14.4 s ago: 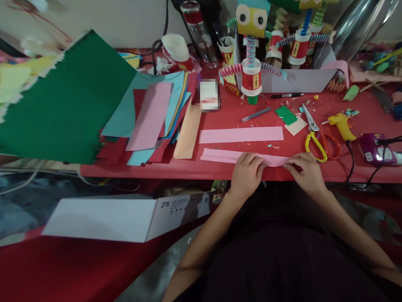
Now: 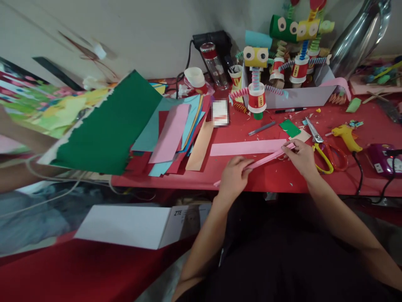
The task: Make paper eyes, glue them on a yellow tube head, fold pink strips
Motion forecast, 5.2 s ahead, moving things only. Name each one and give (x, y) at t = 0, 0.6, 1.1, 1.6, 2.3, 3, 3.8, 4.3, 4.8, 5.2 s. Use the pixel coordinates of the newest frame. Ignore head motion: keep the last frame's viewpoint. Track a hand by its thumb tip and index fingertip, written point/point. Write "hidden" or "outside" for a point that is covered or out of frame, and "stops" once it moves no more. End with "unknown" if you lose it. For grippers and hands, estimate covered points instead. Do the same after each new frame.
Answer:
yellow hot glue gun: (346, 136) (346, 136) (352, 121) (316, 165) (297, 161) (308, 154) (285, 166) (282, 166) (318, 147) (339, 136)
left hand: (248, 169)/(254, 163) (259, 163)/(264, 160) (259, 162)/(263, 160) (261, 162)/(262, 163) (260, 163)/(263, 162) (260, 162)/(262, 162) (253, 166)/(262, 163) (246, 162)/(254, 160) (250, 162)/(256, 160) (250, 165)/(262, 161)
right hand: (281, 146)/(283, 147) (323, 140)/(320, 136) (349, 135)/(357, 123) (304, 176)/(304, 180) (292, 166)/(300, 183) (303, 158)/(309, 174) (282, 172)/(294, 192) (279, 172)/(291, 192) unknown

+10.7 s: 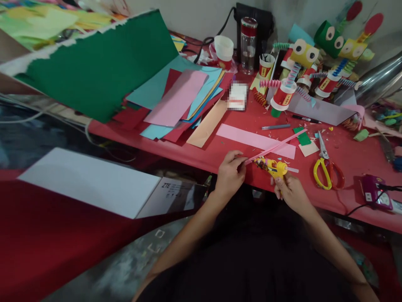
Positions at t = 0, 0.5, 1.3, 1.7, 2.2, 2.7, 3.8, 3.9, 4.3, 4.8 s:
narrow folded pink paper strip: (268, 151) (267, 152) (267, 151) (266, 150) (269, 152) (276, 152) (288, 147) (295, 152) (294, 154) (284, 154)
yellow hot glue gun: (274, 168) (274, 167) (282, 164) (268, 170) (332, 154) (346, 166) stops
left hand: (242, 162)/(248, 160) (241, 162)/(246, 161) (241, 163)/(247, 161) (240, 163)/(246, 162) (240, 164)/(248, 161) (243, 166)/(252, 162) (254, 152)/(257, 155) (256, 150)/(259, 154) (251, 149)/(257, 153) (253, 150)/(256, 153)
right hand: (274, 174)/(276, 186) (271, 172)/(279, 188) (277, 169)/(278, 176) (268, 175)/(270, 188) (323, 160)/(330, 160) (306, 159)/(300, 151) (267, 151)/(260, 153) (268, 150)/(259, 152) (268, 151)/(264, 153) (265, 149)/(261, 152)

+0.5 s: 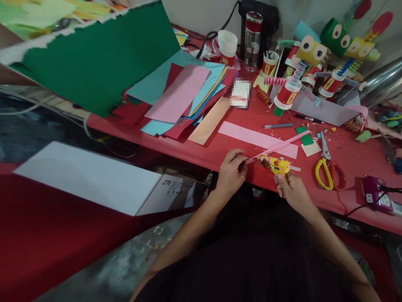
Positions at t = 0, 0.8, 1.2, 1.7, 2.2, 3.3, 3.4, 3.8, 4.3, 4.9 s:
narrow folded pink paper strip: (270, 151) (270, 150) (269, 149) (272, 151) (279, 152) (291, 147) (298, 151) (296, 153) (286, 153) (265, 153)
yellow hot glue gun: (278, 166) (286, 163) (272, 169) (335, 155) (348, 167) stops
left hand: (243, 161)/(248, 160) (243, 162)/(249, 160) (242, 162)/(248, 160) (242, 162)/(251, 160) (245, 165)/(254, 161) (257, 151)/(260, 154) (258, 149)/(262, 153) (254, 148)/(259, 152) (255, 148)/(258, 152) (242, 148)/(244, 152)
right hand: (275, 172)/(281, 187) (280, 169)/(280, 175) (271, 174)/(272, 187) (325, 161)/(333, 161) (309, 159)/(303, 151) (269, 150)/(262, 151) (270, 149)/(262, 151) (270, 150)/(267, 152) (267, 148)/(263, 151) (271, 150)/(269, 153)

